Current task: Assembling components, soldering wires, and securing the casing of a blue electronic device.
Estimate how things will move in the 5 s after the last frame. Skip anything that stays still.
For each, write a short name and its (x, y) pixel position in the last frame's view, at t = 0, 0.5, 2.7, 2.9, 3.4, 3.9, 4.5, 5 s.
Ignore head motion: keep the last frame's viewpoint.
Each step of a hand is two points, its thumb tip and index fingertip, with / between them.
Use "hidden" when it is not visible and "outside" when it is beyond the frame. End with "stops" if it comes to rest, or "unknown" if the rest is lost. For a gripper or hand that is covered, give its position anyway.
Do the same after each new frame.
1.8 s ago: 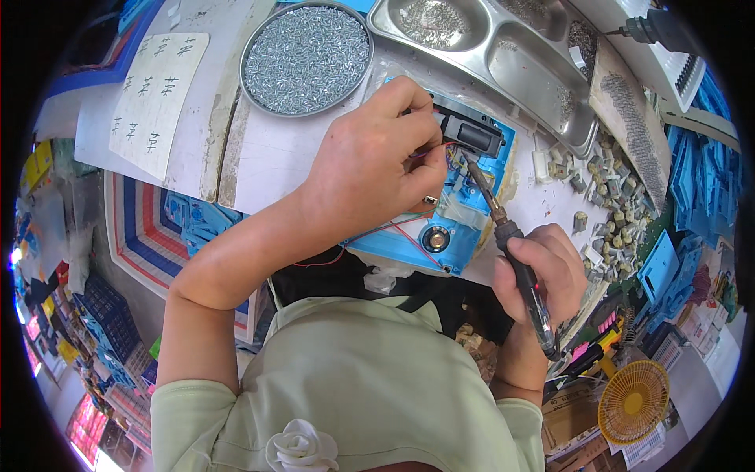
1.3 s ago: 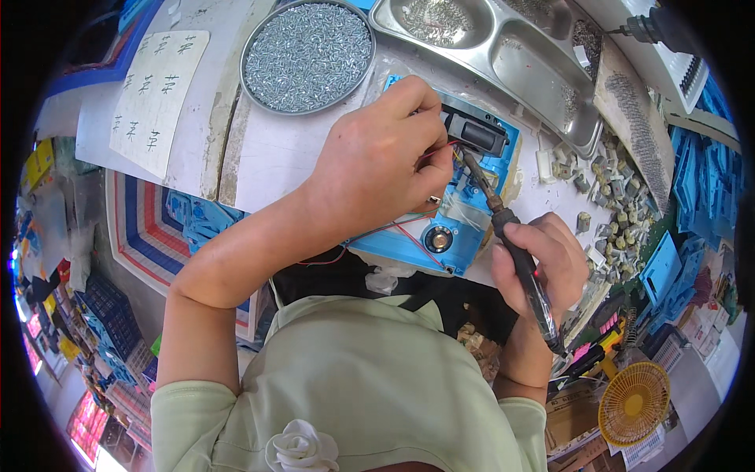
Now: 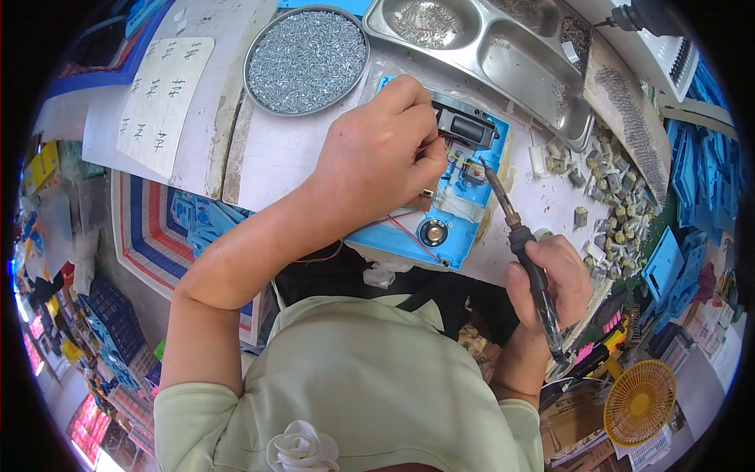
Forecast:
soldering iron: (525, 250) (550, 248) (530, 271) (539, 282) (525, 284) (511, 280) (547, 296) (605, 421)
left hand: (432, 142)/(422, 139) (440, 218)/(458, 202) (415, 218)/(424, 211) (418, 217)/(425, 210) (418, 218)/(422, 212) (417, 220)/(424, 212) (413, 220)/(422, 214) (410, 214)/(420, 207)
right hand: (505, 258)/(534, 243) (527, 261)/(560, 243) (527, 273)/(532, 250) (536, 291)/(545, 265) (517, 293)/(529, 267) (497, 284)/(510, 262) (553, 305)/(561, 285) (619, 402)/(620, 400)

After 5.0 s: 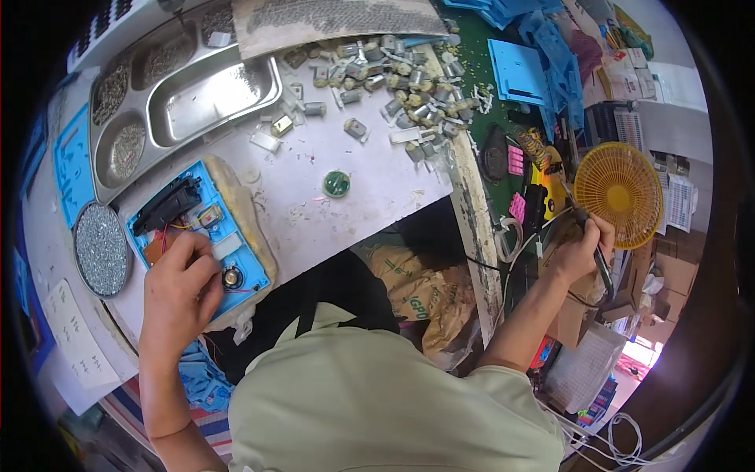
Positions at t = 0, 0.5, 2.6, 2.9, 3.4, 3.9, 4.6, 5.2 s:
blue plastic back cover: (517, 71) (517, 71) (524, 69) (524, 47) (76, 256) (327, 154) (334, 169) (194, 244)
left hand: (215, 279)/(210, 272) (194, 286)/(192, 261) (199, 228)/(192, 220) (197, 209)/(192, 187) (99, 267)/(105, 223) (233, 276)/(194, 228) (256, 261)/(219, 206) (186, 281)/(137, 236)
right hand: (589, 218)/(588, 215) (508, 187)/(498, 170) (536, 85)/(530, 72) (546, 53)/(543, 45) (160, 155)/(134, 65) (390, 159)/(382, 111) (399, 174)/(388, 129) (260, 257)/(255, 191)

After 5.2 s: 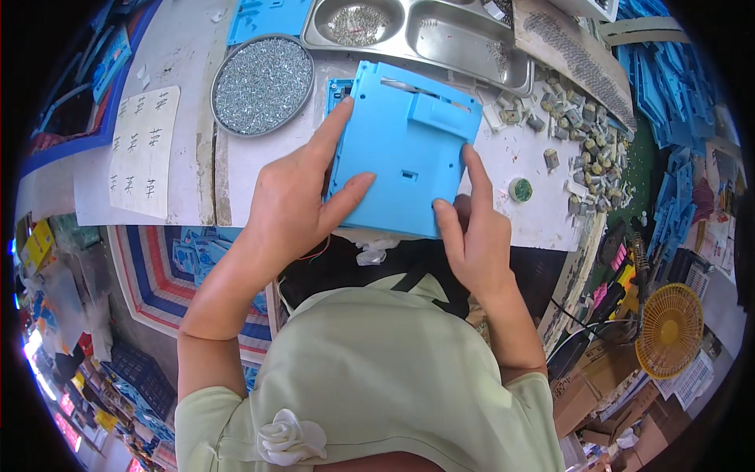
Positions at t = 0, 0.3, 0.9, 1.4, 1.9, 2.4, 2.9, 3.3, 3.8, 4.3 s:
blue plastic back cover: (403, 151) (400, 150) (385, 153) stops
left hand: (359, 176)/(345, 98) (363, 170)/(343, 99) (339, 195)/(325, 151) (259, 111)/(255, 105) (256, 86)/(247, 93) (327, 109)/(323, 105) (308, 113)/(311, 111) (343, 116)/(337, 113) (350, 113)/(337, 110) (256, 99)/(249, 95)
right hand: (438, 204)/(472, 150) (447, 195)/(469, 144) (432, 192)/(424, 139) (425, 151)/(427, 136) (294, 65)/(297, 61) (408, 57)/(416, 52) (445, 92)/(446, 87) (386, 89)/(385, 79) (388, 87)/(389, 78) (280, 66)/(284, 61)

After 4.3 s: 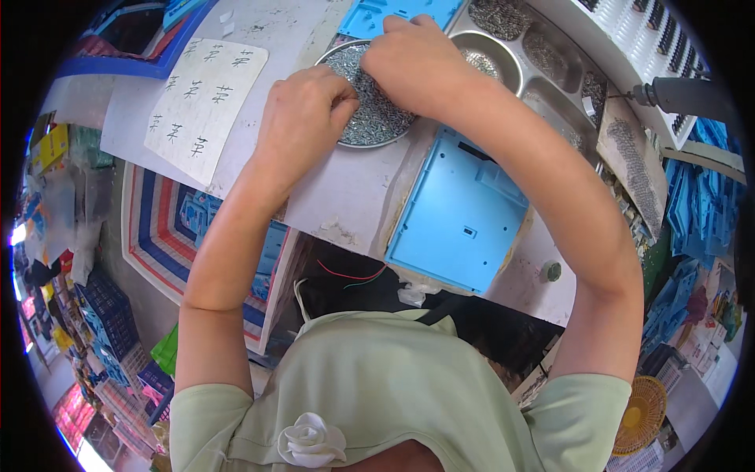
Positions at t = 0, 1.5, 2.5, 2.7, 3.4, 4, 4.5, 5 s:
gray electric screwdriver: (689, 96) hidden (669, 107) (691, 208) (620, 380) (570, 389) (625, 356) (670, 274)
left hand: (351, 101)/(344, 94) (477, 309)/(469, 308) (467, 252)/(464, 248) (467, 256)/(467, 248) (459, 259)/(459, 252) (457, 252)/(464, 241) (455, 255)/(467, 243) (451, 257)/(453, 250)
right hand: (383, 77)/(388, 73) (477, 311)/(497, 298) unknown

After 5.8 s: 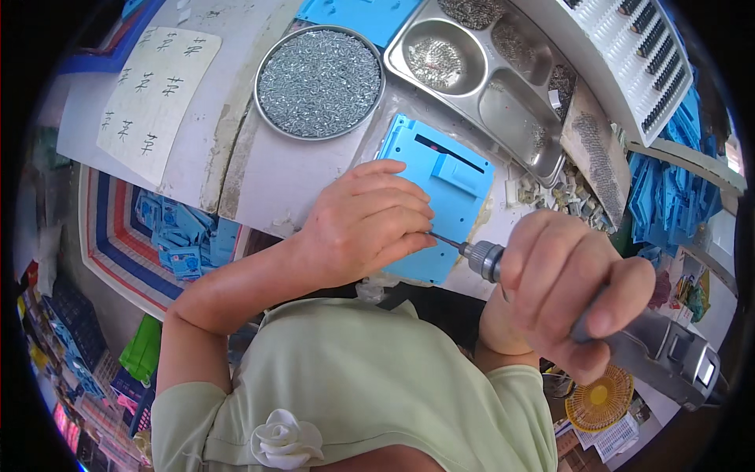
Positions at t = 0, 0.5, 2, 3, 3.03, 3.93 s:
gray electric screwdriver: (613, 324) (624, 277) (564, 285) (475, 316) (479, 328) (429, 396)
left hand: (424, 242)/(423, 226) (391, 187)/(388, 160) (377, 191)/(377, 179) (347, 224)/(342, 220) (348, 225)/(346, 220) (298, 225)/(307, 196)
right hand: (577, 393)/(600, 321) (588, 314)/(585, 244) (548, 298)/(516, 205) (342, 283)/(361, 255) (355, 302)/(375, 262) (319, 338)/(350, 313)

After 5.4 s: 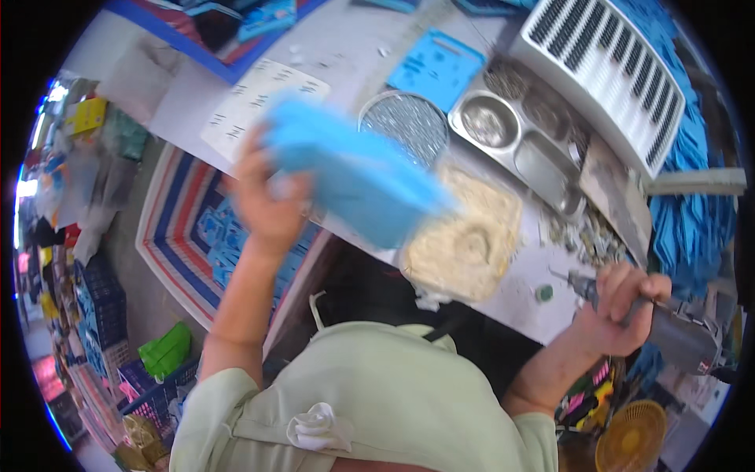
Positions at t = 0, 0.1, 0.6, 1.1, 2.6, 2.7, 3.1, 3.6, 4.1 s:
blue device housing with speaker: (354, 177) (219, 198) hidden hidden hidden hidden hidden hidden hidden
blue plastic back cover: (354, 171) (218, 194) hidden hidden hidden hidden hidden hidden hidden
gray electric screwdriver: (658, 324) (660, 313) (654, 254) (662, 245) (650, 154) stops
left hand: (305, 181)/(292, 159) (211, 218)/(209, 215) (228, 108)/(214, 99) outside (419, 285)/(445, 262) (419, 285)/(445, 262) (440, 315)/(464, 309) (393, 303)/(388, 300) (395, 282)/(404, 271)
right hand: (644, 312)/(646, 282) (646, 300)/(646, 273) (638, 239)/(640, 211) (640, 225)/(642, 195) (505, 226)/(514, 217) (507, 226)/(515, 219) (458, 332)/(464, 301) (414, 285)/(423, 263) (550, 250)/(558, 244)

